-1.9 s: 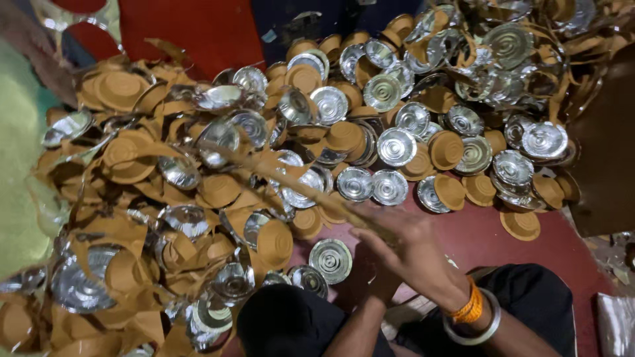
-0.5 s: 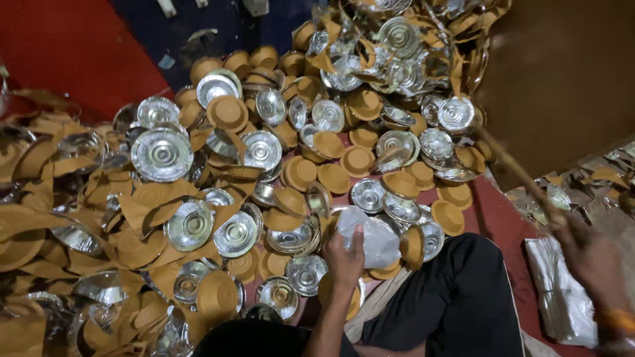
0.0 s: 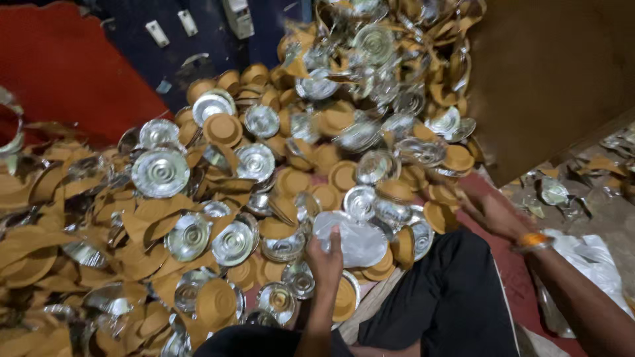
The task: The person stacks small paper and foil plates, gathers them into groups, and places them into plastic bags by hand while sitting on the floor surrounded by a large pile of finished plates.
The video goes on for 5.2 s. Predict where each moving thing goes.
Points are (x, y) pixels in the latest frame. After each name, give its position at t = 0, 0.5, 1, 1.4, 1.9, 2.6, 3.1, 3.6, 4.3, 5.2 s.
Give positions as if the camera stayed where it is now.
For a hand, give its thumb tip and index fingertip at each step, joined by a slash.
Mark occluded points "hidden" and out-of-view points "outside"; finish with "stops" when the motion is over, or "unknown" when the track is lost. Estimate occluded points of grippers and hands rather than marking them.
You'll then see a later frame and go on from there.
wooden stick: (442, 182) (428, 132) (458, 134) (549, 276) (516, 252) (520, 233) stops
clear plastic bag: (352, 241) (349, 242) (351, 242) (353, 248) (368, 257) outside (420, 353) (490, 306) (540, 273) (540, 273)
left hand: (337, 230)/(334, 231) (334, 231)/(331, 232) (335, 233)/(332, 234) (347, 236)/(342, 232) (367, 260)/(363, 255) (404, 333)/(396, 321) (432, 331)/(428, 324) (466, 310)/(465, 305) (355, 229)/(354, 209) (326, 209)/(320, 216)
right hand: (463, 203)/(462, 189) (457, 162)/(450, 141) (467, 160)/(473, 142) (577, 352)/(595, 339) (550, 302)/(560, 282) (441, 354)/(414, 319) (472, 322)/(453, 305) (547, 302)/(563, 283) (404, 230)/(393, 222) (363, 204)/(368, 181)

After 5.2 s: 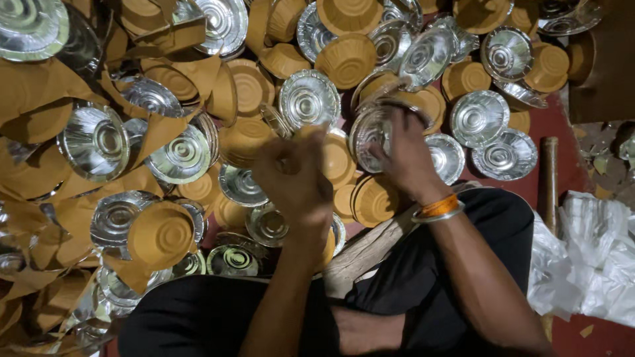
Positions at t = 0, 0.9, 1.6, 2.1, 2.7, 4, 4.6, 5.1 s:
tall stack of foil paper plates: (382, 134) (404, 111) (443, 85) (394, 90) (505, 127) (468, 30) (399, 114) (342, 190)
small foil paper plate: hidden (320, 134) (315, 144) (321, 145) (320, 139) (305, 141) (280, 155) (275, 156)
left hand: (311, 147)/(300, 153) (330, 196)/(329, 144) (350, 205)/(341, 143) (353, 177)/(341, 140) (321, 193)/(325, 152) (303, 180)/(310, 157) (260, 148)/(244, 129) (299, 180)/(303, 161)
right hand: (370, 142)/(391, 107) (411, 100)/(416, 77) (455, 71)/(475, 45) (414, 77)/(434, 54) (531, 140)/(563, 101) (482, 31)/(502, 26) (418, 111)/(415, 84) (342, 196)/(344, 141)

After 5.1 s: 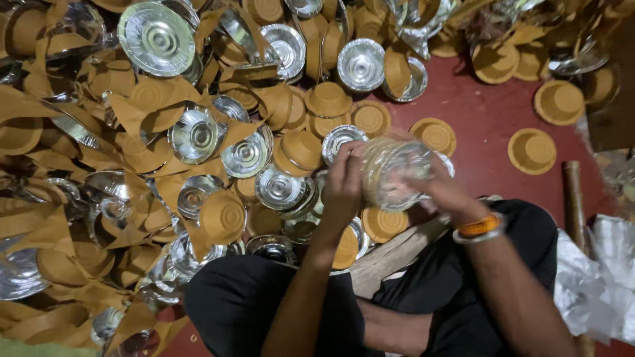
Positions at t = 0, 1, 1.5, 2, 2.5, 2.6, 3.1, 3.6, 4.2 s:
tall stack of foil paper plates: (395, 174) (396, 152) (402, 157) (398, 158) (399, 158) (400, 154) (377, 162) (369, 186) (401, 150)
short stack of foil paper plates: (280, 185) (280, 185) (291, 203) (291, 228) (348, 215) (346, 203) (332, 204) hidden hidden
small foil paper plate: hidden (362, 251) (362, 251) (362, 251) (362, 251) (362, 251) (362, 251) (362, 251) (370, 226)
left hand: (361, 163)/(365, 149) (308, 167)/(285, 141) (277, 204)/(255, 187) (284, 226)/(272, 216) (335, 205)/(329, 196) (335, 200)/(332, 185) (322, 195)/(312, 187) (318, 191)/(311, 191) (338, 208)/(342, 190)
right hand: (396, 177)/(397, 135) (405, 149)/(401, 137) (416, 145)/(412, 135) (410, 148)/(409, 137) (409, 146)/(406, 138) (416, 149)/(410, 141) (401, 158)/(389, 160) (369, 189)/(366, 159) (397, 152)/(398, 135)

